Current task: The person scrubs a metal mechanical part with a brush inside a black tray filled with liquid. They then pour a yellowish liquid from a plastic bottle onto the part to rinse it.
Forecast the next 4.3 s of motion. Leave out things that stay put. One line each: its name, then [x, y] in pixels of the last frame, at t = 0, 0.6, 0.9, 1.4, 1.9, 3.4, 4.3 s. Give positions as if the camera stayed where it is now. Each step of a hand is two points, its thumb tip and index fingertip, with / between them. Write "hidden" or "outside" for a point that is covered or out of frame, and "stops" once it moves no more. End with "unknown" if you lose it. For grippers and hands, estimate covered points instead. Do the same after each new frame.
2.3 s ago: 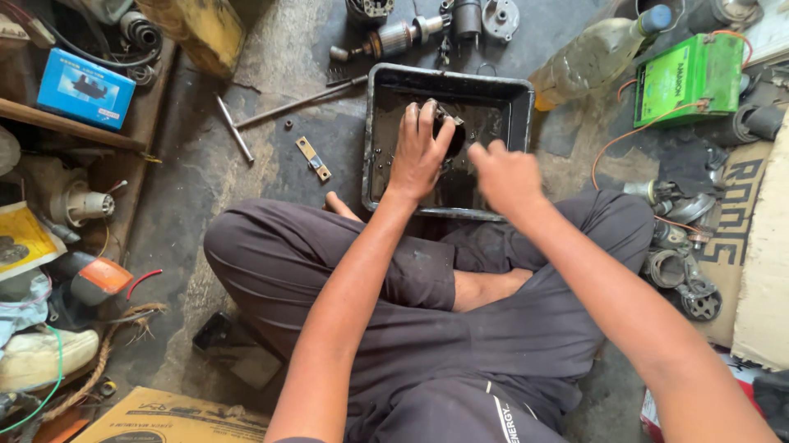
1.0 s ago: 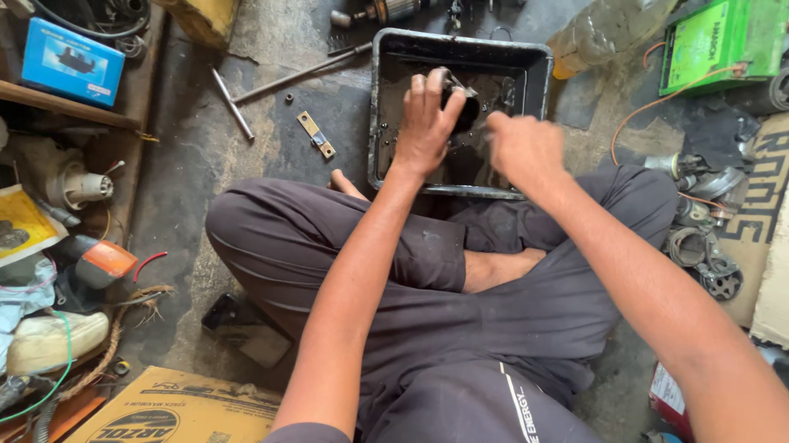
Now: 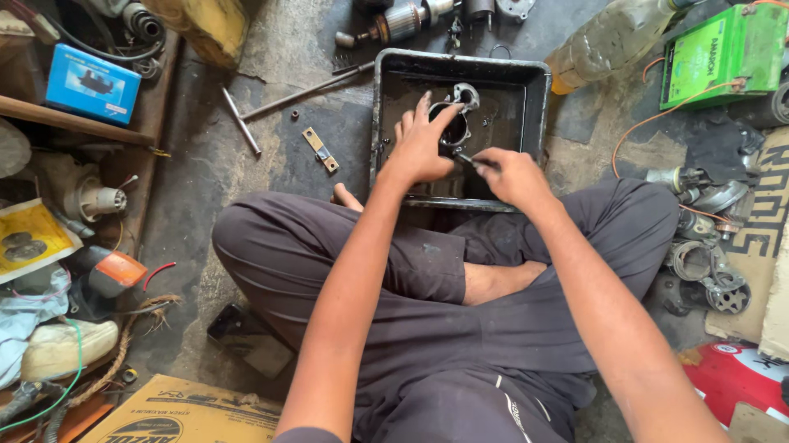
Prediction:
silver metal motor housing: [454, 121] [467, 132] [470, 132] [462, 139] [456, 129] [453, 128] [462, 128]
white toothbrush: [469, 160] [509, 139] [509, 133] [503, 144] [477, 157] [475, 146] [503, 195]
left hand: [445, 165]/[458, 104] [444, 138]/[464, 106] [446, 136]/[466, 107] [446, 166]/[456, 113] [451, 162]/[443, 111] [454, 161]/[439, 110] [463, 166]/[445, 110]
right hand: [485, 165]/[483, 152] [519, 145]/[516, 134] [515, 141]/[514, 136] [516, 142]/[514, 135] [492, 161]/[491, 155] [486, 155]/[488, 143] [662, 76]/[582, 77]

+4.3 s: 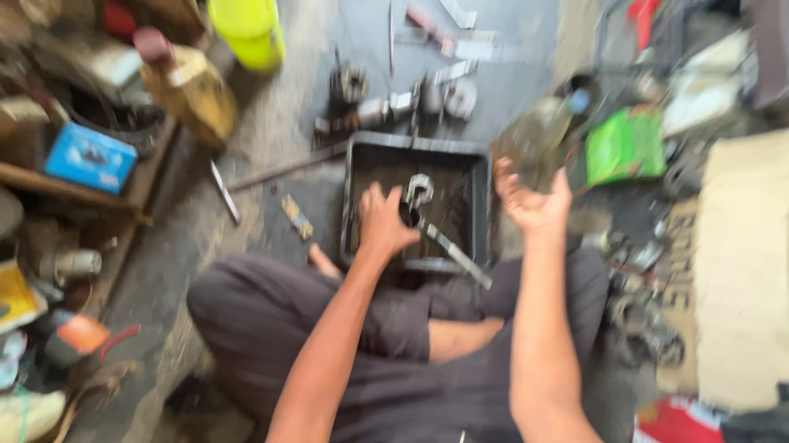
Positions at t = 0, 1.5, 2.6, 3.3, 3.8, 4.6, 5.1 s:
silver metal motor housing: [414, 202] [408, 210] [394, 199] [404, 195] [402, 192] [398, 195] [405, 201]
clear plastic bottle with blue cap: [536, 135] [533, 217] [564, 224] [561, 231] [566, 229] [562, 238] [559, 227]
left hand: [417, 234]/[399, 187] [402, 199]/[418, 204] [399, 206]/[400, 192] [418, 191]/[428, 196] [415, 186]/[428, 188] [418, 202]/[393, 172] [421, 218]/[401, 189]
right hand: [563, 164]/[506, 164] [501, 236]/[536, 208] [523, 237]/[556, 209] [520, 244]/[565, 216] [521, 243]/[556, 218] [522, 245]/[560, 221] [519, 236]/[555, 212]

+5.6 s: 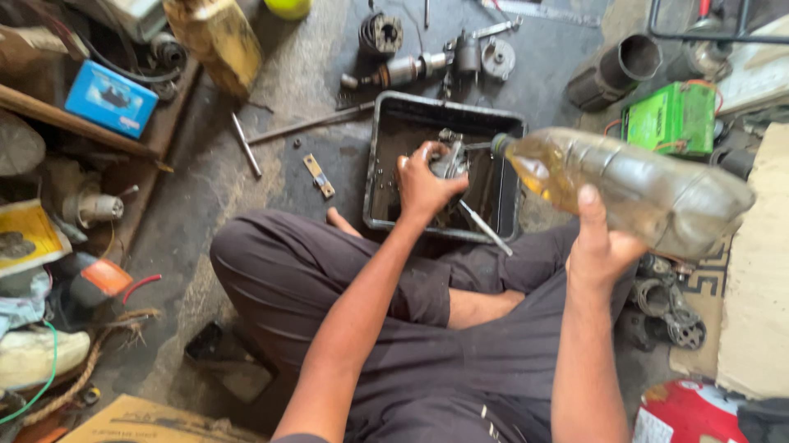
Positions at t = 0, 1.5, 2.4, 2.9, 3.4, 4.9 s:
silver metal motor housing: [449, 159] [460, 158] [469, 157] [471, 153] [480, 159] [453, 150]
clear plastic bottle with blue cap: [626, 188] [628, 190] [636, 163] [632, 168] [645, 178] [629, 188]
left hand: [462, 175]/[442, 152] [460, 168]/[436, 155] [467, 188]/[456, 153] [463, 193]/[472, 157] [460, 191]/[482, 165] [452, 149]/[448, 144]
right hand: [586, 193]/[642, 170] [582, 195]/[641, 175] [593, 172]/[656, 153] [586, 172]/[644, 150] [600, 181]/[661, 152] [582, 199]/[646, 170]

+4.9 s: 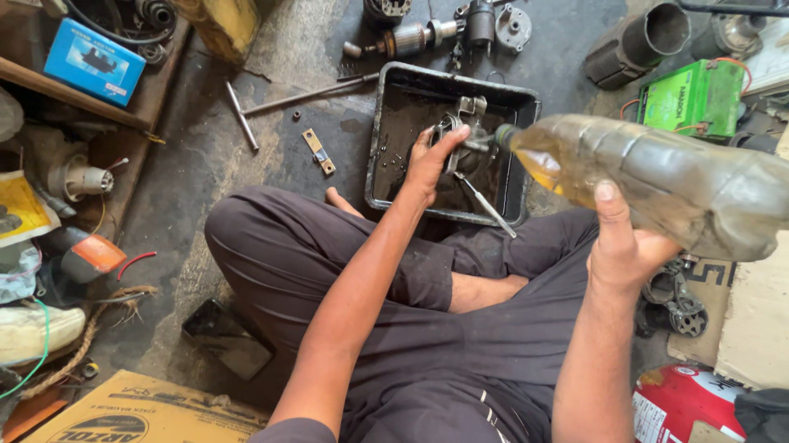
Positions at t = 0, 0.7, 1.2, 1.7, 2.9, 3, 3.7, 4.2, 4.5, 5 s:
silver metal motor housing: [461, 133] [462, 134] [462, 140] [461, 138] [477, 143] [482, 146] [481, 145] [490, 145] [483, 139] [476, 144]
clear plastic bottle with blue cap: [653, 181] [648, 184] [646, 193] [641, 192] [650, 171] [654, 174] [652, 182] [681, 181] [685, 179] [669, 189]
left hand: [460, 132]/[456, 126] [453, 129]/[457, 128] [448, 123]/[450, 125] [445, 120]/[470, 140] [484, 175]/[470, 113] [486, 180]/[476, 116] [490, 176]/[472, 113] [493, 179]/[480, 115] [481, 170]/[467, 117] [451, 124]/[481, 143]
right hand: [601, 191]/[674, 161] [599, 189]/[664, 165] [593, 197]/[654, 171] [589, 202]/[660, 174] [603, 180]/[673, 154] [604, 177]/[671, 149] [605, 188]/[677, 164] [655, 189]/[747, 168] [663, 185]/[749, 167] [631, 197]/[722, 183]

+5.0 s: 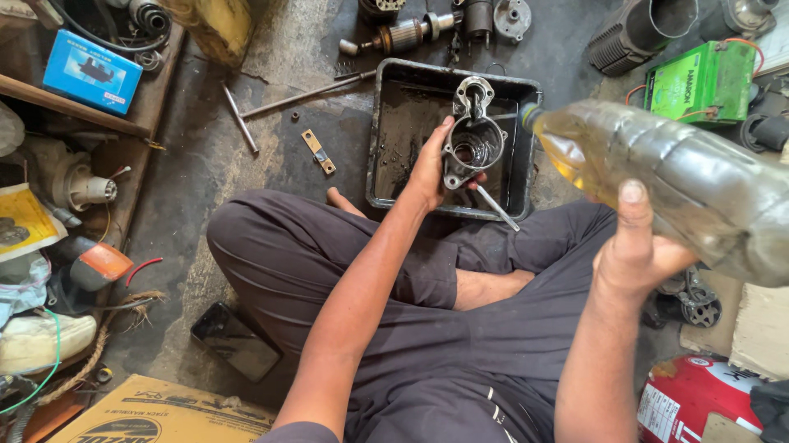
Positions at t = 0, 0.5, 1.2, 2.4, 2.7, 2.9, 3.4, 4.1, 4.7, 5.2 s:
clear plastic bottle with blue cap: [672, 180] [664, 158] [677, 154] [651, 184] [645, 186] [649, 191] [654, 203] [666, 199] [655, 187] [650, 191]
left hand: [447, 118]/[479, 136] [459, 123]/[477, 137] [472, 136]/[474, 131] [451, 112]/[480, 127] [451, 114]/[480, 127] [451, 117]/[473, 117] [470, 121]/[464, 110] [473, 122]/[452, 116] [457, 127]/[463, 139] [462, 124]/[471, 133]
right hand: [632, 189]/[727, 172] [619, 170]/[711, 148] [625, 162]/[718, 137] [605, 201]/[699, 180] [597, 198]/[684, 172] [600, 203]/[684, 173] [609, 216]/[694, 185] [615, 203]/[687, 176] [601, 194]/[677, 164] [597, 198]/[676, 172]

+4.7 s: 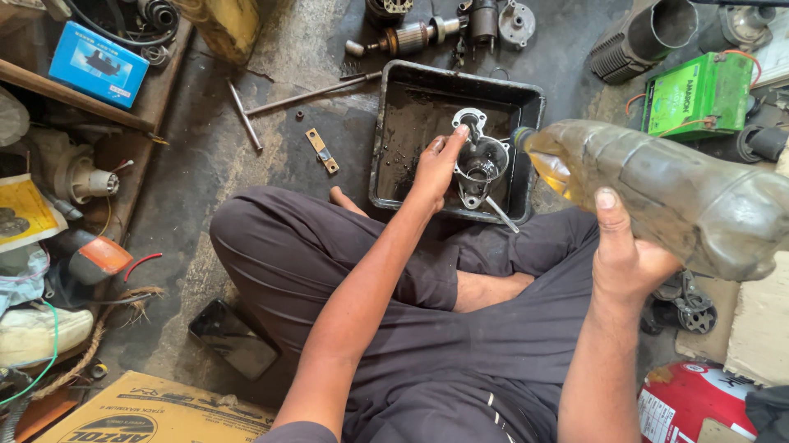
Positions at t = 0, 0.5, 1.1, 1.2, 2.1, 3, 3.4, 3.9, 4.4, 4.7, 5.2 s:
silver metal motor housing: [477, 156] [480, 156] [488, 164] [490, 165] [479, 141] [483, 136] [480, 134] [483, 136] [565, 85] [559, 101] [466, 136]
clear plastic bottle with blue cap: [660, 193] [654, 198] [663, 182] [662, 191] [673, 219] [663, 221] [665, 220] [653, 207] [702, 214] [697, 220] [671, 217]
left hand: [461, 131]/[467, 143] [467, 128]/[475, 137] [480, 141]/[483, 138] [484, 141]/[482, 139] [470, 124]/[464, 118] [475, 124]/[466, 104] [465, 123]/[462, 106] [489, 159]/[478, 113] [539, 140]/[591, 128] [534, 155]/[579, 137] [452, 132]/[445, 112]
right hand: [606, 199]/[681, 171] [602, 203]/[680, 179] [610, 193]/[684, 171] [605, 191]/[674, 167] [614, 218]/[678, 193] [609, 223]/[678, 190] [612, 219]/[684, 189] [701, 221]/[664, 200] [749, 241]/[692, 216] [748, 240]/[682, 216] [686, 234]/[690, 204]

